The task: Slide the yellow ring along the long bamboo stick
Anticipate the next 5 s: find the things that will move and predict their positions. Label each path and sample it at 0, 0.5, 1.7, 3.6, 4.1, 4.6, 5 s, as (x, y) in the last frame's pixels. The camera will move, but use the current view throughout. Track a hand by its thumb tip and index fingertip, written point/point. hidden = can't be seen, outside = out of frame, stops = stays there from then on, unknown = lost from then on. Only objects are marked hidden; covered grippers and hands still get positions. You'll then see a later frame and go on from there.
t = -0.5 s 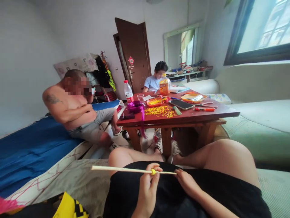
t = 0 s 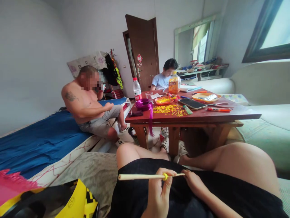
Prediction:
long bamboo stick: (156, 176) (153, 173) (155, 175) (103, 170) (190, 142) (259, 120) outside
wide yellow ring: (165, 177) (162, 174) (162, 175) (108, 168) (204, 140) outside outside
left hand: (170, 174)/(177, 177) (169, 172)/(175, 178) (168, 172)/(174, 179) (117, 162)/(121, 164) unknown
right hand: (179, 176)/(180, 177) (179, 175)/(180, 175) (179, 176)/(180, 176) (183, 112)/(181, 111) (180, 91)/(180, 91) (185, 139)/(177, 131) (269, 100)/(258, 102)

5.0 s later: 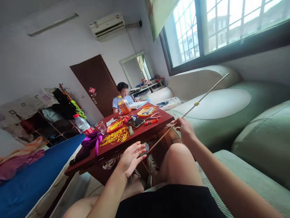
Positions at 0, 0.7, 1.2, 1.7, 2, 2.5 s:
long bamboo stick: (184, 116) (176, 109) (208, 110) (200, 158) (179, 168) (171, 172)
wide yellow ring: (197, 104) (183, 94) (227, 93) (241, 185) (194, 191) (165, 154)
left hand: (139, 145)/(139, 140) (132, 129)/(135, 126) (136, 136)/(138, 132) (133, 135)/(137, 134) (133, 136)/(136, 135) (170, 185)/(176, 186)
right hand: (169, 118)/(167, 119) (172, 104)/(169, 106) (199, 111)/(193, 114) (193, 154)/(189, 150) (171, 157)/(168, 153) (156, 139)/(157, 136)

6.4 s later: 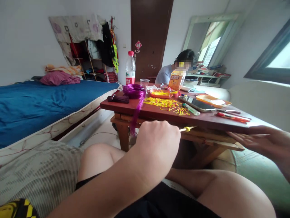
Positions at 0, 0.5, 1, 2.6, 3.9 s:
long bamboo stick: (181, 130) (178, 145) (174, 147) (159, 141) (150, 156)
wide yellow ring: (188, 129) (186, 138) (183, 137) (172, 134) (152, 154)
left hand: (169, 138)/(170, 145) (159, 160)/(170, 154) (155, 165)/(167, 150) (151, 149)/(157, 142) (119, 172)/(124, 167)

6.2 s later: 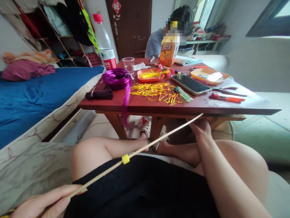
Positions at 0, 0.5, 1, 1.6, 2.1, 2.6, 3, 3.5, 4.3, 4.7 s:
long bamboo stick: hidden hidden hidden (157, 119) (154, 118) (153, 121) (155, 120) (150, 124) (145, 127) (148, 126)
wide yellow ring: hidden hidden hidden (150, 119) (147, 119) (147, 122) (147, 121) (143, 124) (125, 129) (120, 129)
right hand: (199, 110)/(200, 103) (207, 113)/(201, 111) (207, 114)/(204, 113) (201, 125)/(200, 121) (189, 125)/(189, 123) (167, 127)/(164, 123) (148, 117)/(146, 119) (145, 119)/(143, 125) (123, 128)/(124, 129) (116, 128)/(119, 129)

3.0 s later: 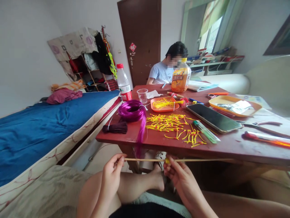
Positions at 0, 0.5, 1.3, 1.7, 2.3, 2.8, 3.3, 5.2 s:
long bamboo stick: (177, 160) (171, 165) (165, 168) (168, 166) (165, 162) (168, 162) (171, 160) (161, 166)
wide yellow ring: (167, 161) (163, 167) (143, 170) (137, 169) (141, 162) (142, 163) (196, 157) (128, 184)
left hand: (124, 157)/(126, 156) (117, 177)/(115, 169) (108, 171)/(109, 169) (119, 171)/(119, 168) (122, 164)/(122, 161) (127, 166)/(127, 165) (129, 162)/(130, 163) (142, 185)/(138, 190)
right hand: (169, 157)/(166, 158) (166, 162)/(163, 167) (140, 170)/(141, 168) (133, 170)/(135, 167) (139, 164)/(140, 161) (141, 164)/(141, 161) (195, 156)/(197, 158) (151, 161)/(146, 165)

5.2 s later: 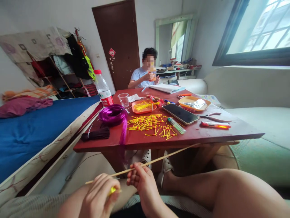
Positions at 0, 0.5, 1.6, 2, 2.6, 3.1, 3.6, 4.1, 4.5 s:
long bamboo stick: (144, 165) (144, 164) (125, 169) (120, 170) (142, 158) (156, 150) (162, 148) (172, 145) (175, 143)
wide yellow ring: (112, 190) hidden (204, 156) (212, 157) hidden hidden (250, 138) (244, 137) hidden
left hand: (126, 187)/(123, 193) (134, 174)/(138, 173) unknown
right hand: (135, 162)/(131, 168) (137, 171)/(135, 166) (205, 154)/(202, 153) (213, 154)/(212, 153) (224, 136)/(225, 137) (240, 137)/(242, 136) (249, 135)/(247, 136) (249, 133)/(244, 132) (247, 127)/(241, 126)

